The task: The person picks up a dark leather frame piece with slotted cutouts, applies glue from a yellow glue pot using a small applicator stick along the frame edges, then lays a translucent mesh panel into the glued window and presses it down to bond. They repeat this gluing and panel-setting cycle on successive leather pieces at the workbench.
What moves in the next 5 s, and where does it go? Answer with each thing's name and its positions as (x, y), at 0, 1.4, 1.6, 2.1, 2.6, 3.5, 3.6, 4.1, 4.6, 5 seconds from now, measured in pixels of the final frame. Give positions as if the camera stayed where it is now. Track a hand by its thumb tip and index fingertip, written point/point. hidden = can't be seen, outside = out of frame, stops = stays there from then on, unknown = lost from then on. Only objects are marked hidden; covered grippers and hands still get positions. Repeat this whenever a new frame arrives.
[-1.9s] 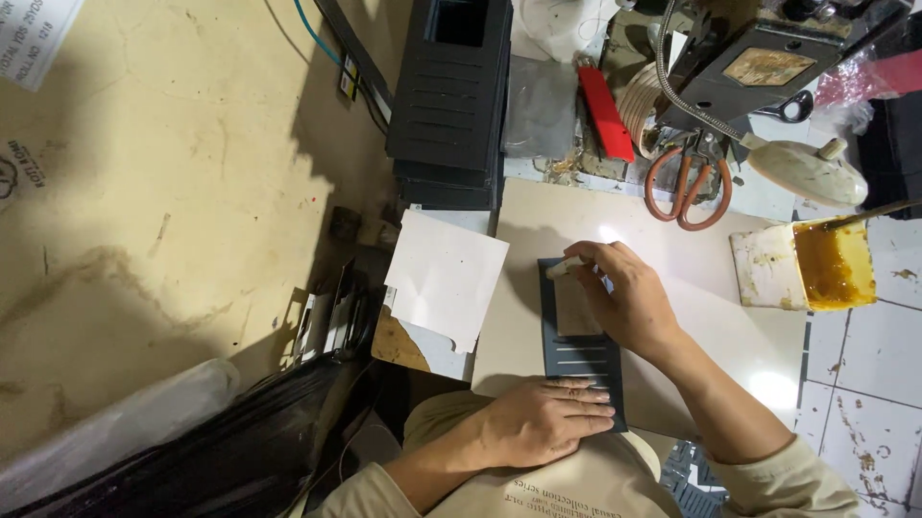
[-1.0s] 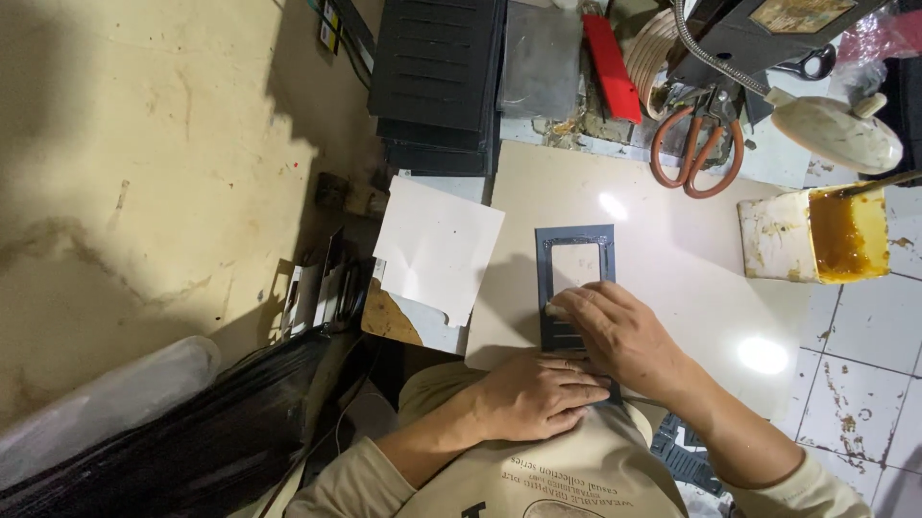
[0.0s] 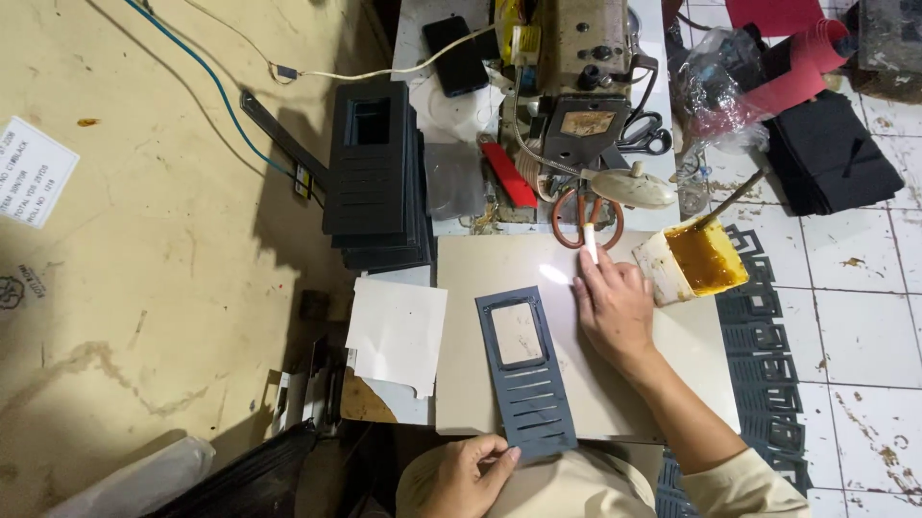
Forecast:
dark slotted leather frame: (526, 374) (543, 332) stops
translucent window panel: hidden hidden hidden hidden (472, 179) (549, 335) (553, 354) (549, 358) stops
left hand: (521, 448)/(511, 455) (471, 198)/(461, 181) (471, 195)/(465, 175) (468, 198)/(464, 152) (464, 193)/(460, 168) (525, 329)/(531, 310) (521, 365)/(524, 351) (530, 363)/(519, 378) (530, 357)/(515, 370) (529, 356)/(513, 370)
right hand: (576, 283)/(582, 250) (597, 337)/(597, 317) (596, 334)/(596, 315) (592, 335)/(592, 315) (590, 335)/(591, 315) (571, 358)/(572, 362) (585, 375)/(589, 386) (578, 365)/(587, 365) (574, 355)/(582, 355) (570, 356)/(582, 356)

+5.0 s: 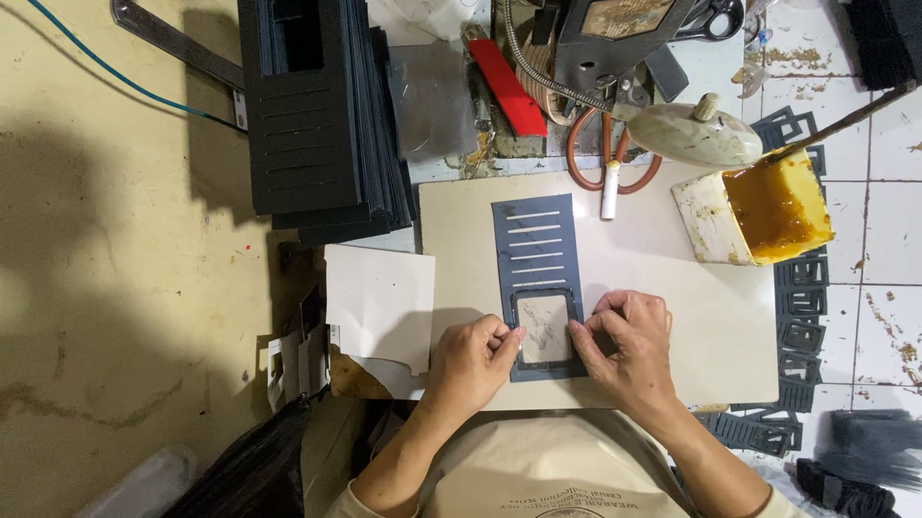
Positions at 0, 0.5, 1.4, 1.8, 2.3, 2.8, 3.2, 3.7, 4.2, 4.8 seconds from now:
dark slotted leather frame: (540, 286) (540, 286) (540, 286) (540, 286) (540, 286) (539, 283) (537, 294) (542, 315) (555, 417) outside
translucent window panel: (543, 328) (543, 330) (544, 337) (543, 333) (535, 338) (526, 338) (536, 348) (546, 366) (558, 431) (710, 435)
left hand: (523, 332)/(506, 348) (523, 335)/(504, 350) (527, 350)/(514, 310) (550, 377)/(514, 311) (535, 415)/(529, 382) (528, 427)/(524, 393) (525, 432)/(521, 396) (530, 439)/(537, 396) (523, 472)/(533, 456) (671, 379)/(672, 369)
right hand: (573, 330)/(587, 331) (571, 332)/(587, 335) (572, 303)/(609, 256) (576, 356)/(601, 291) (569, 371)/(585, 306) (521, 371)/(525, 298) (520, 311)/(530, 233) (552, 310)/(557, 240) (614, 440)/(608, 384) outside

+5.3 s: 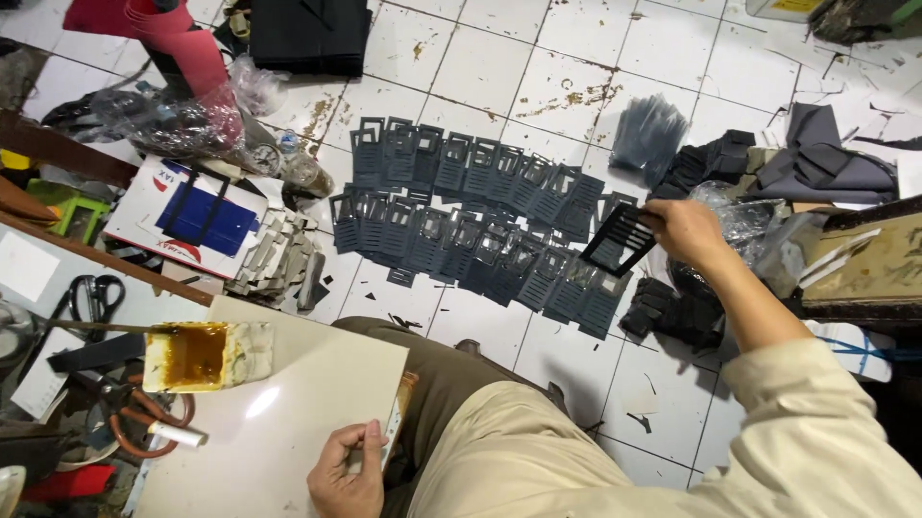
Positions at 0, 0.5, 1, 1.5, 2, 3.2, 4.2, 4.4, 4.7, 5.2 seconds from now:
white glue applicator stick: (177, 433) (177, 433) (177, 433) (254, 414) (247, 364) (251, 357) (240, 452) (275, 496) (272, 499) (272, 516)
translucent window panel: (611, 253) (626, 219) hidden hidden hidden hidden hidden hidden hidden hidden
dark slotted leather frame: outside outside outside outside outside (329, 488) (308, 514) (307, 510) (311, 505) (317, 493)
left hand: (374, 427)/(373, 432) (373, 426)/(373, 443) (360, 489)/(367, 487) outside outside outside outside outside outside outside
right hand: (645, 220)/(647, 213) (581, 342)/(577, 341) (424, 356)/(440, 352) (292, 402)/(283, 389) (278, 336)/(273, 324) (271, 325)/(260, 313) (283, 395)/(263, 389) (310, 446)/(305, 442) (305, 451)/(300, 445) (310, 463)/(303, 457)

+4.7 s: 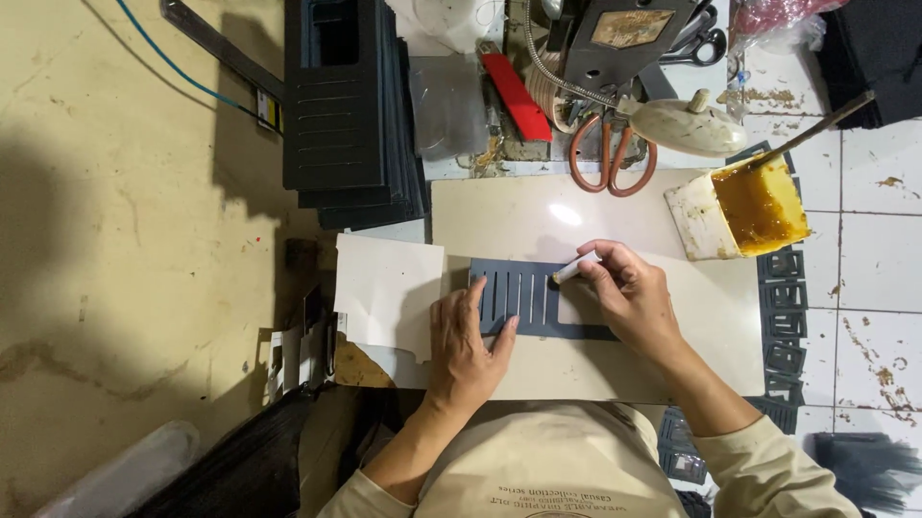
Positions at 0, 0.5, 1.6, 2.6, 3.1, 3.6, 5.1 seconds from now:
white glue applicator stick: (575, 268) (569, 279) (548, 294) (583, 357) (778, 199) (798, 213) (921, 238)
dark slotted leather frame: (553, 299) (552, 295) (555, 278) (557, 275) (584, 279) (586, 283) (567, 303)
left hand: (513, 321)/(478, 277) (514, 319)/(484, 282) (522, 253)/(490, 203) (526, 256)/(495, 208) (564, 261)/(552, 203) (543, 238)/(553, 189) (549, 228)/(560, 218)
right hand: (585, 264)/(579, 252) (581, 277)/(578, 264) (566, 297)/(553, 280) (614, 386)/(591, 356) (777, 199)/(783, 177) (795, 198)/(786, 182) outside

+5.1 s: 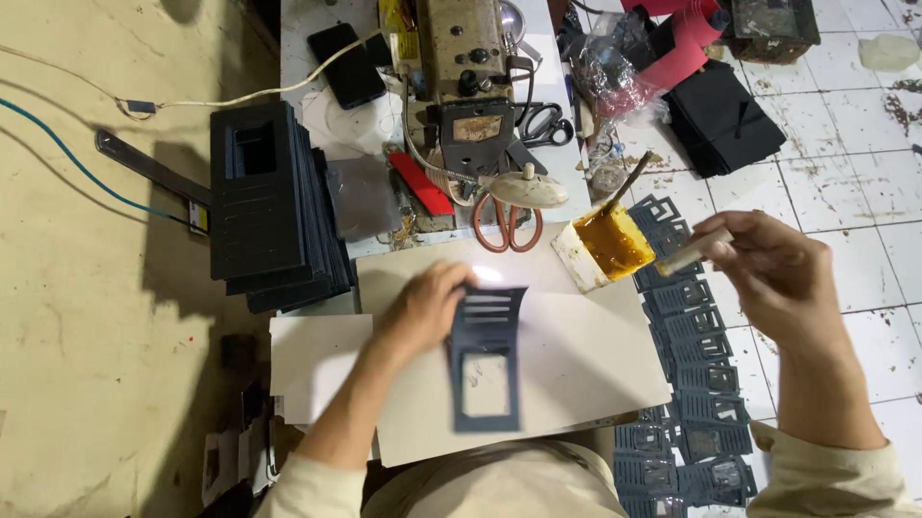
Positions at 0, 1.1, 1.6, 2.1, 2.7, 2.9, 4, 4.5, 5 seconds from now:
white glue applicator stick: (691, 253) (432, 329) (431, 342) (436, 375) (436, 347) (431, 347) (484, 389) (554, 291) (521, 258)
dark slotted leather frame: (486, 355) (486, 339) (488, 338) (484, 344) (486, 391) (480, 393) (472, 382) (421, 375) (479, 339)
left hand: (463, 293)/(470, 283) (414, 369)/(404, 333) (417, 371)/(407, 333) (419, 365)/(410, 327) (418, 347)/(413, 324) (419, 367)/(409, 341) (418, 361)/(412, 350) (399, 319)/(405, 310) (523, 407)/(549, 412)
right hand: (712, 246)/(698, 228) (445, 327)/(440, 314) (446, 337)/(437, 323) (456, 373)/(442, 361) (458, 348)/(440, 335) (450, 350)/(432, 337) (519, 403)/(488, 388) (582, 316)/(574, 294) (524, 300)/(513, 264)

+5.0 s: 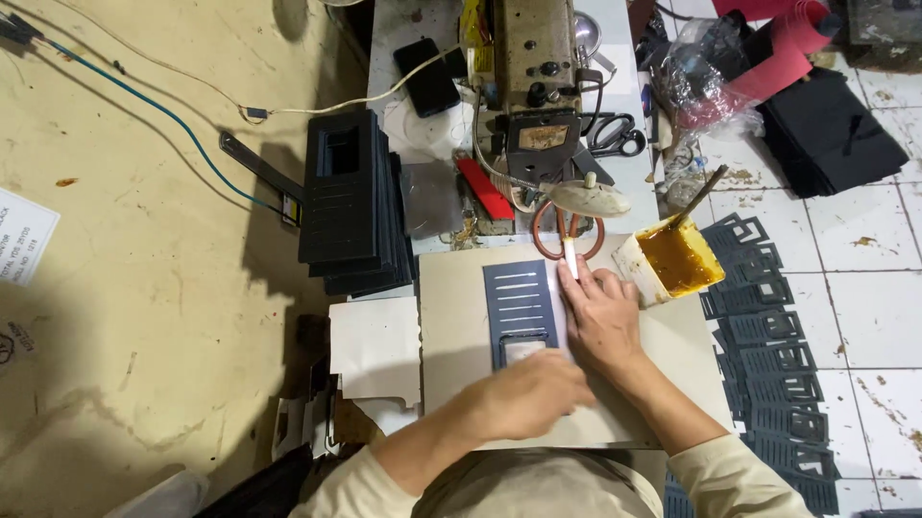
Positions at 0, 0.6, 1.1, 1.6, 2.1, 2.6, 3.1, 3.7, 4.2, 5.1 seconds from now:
dark slotted leather frame: (520, 331) (532, 343) (526, 351) stops
translucent window panel: hidden hidden hidden (428, 145) (514, 316) (509, 330) (504, 312) (594, 314) (538, 385) (525, 380)
left hand: (559, 403)/(585, 411) (504, 307)/(498, 268) (424, 186)/(424, 188) (423, 160)/(426, 160) (500, 331)/(511, 325) (503, 347)/(509, 331) (496, 336)/(504, 335) (434, 230)/(435, 230) (518, 377)/(525, 371) (505, 378)/(491, 389)
right hand: (570, 300)/(562, 263) (563, 330)/(554, 304) (563, 330)/(556, 311) (564, 328)/(561, 309) (519, 336)/(525, 310) (518, 337)/(509, 330) (514, 352)/(509, 332) (617, 317)/(610, 310) (571, 425)/(564, 404) (553, 377)/(558, 375)

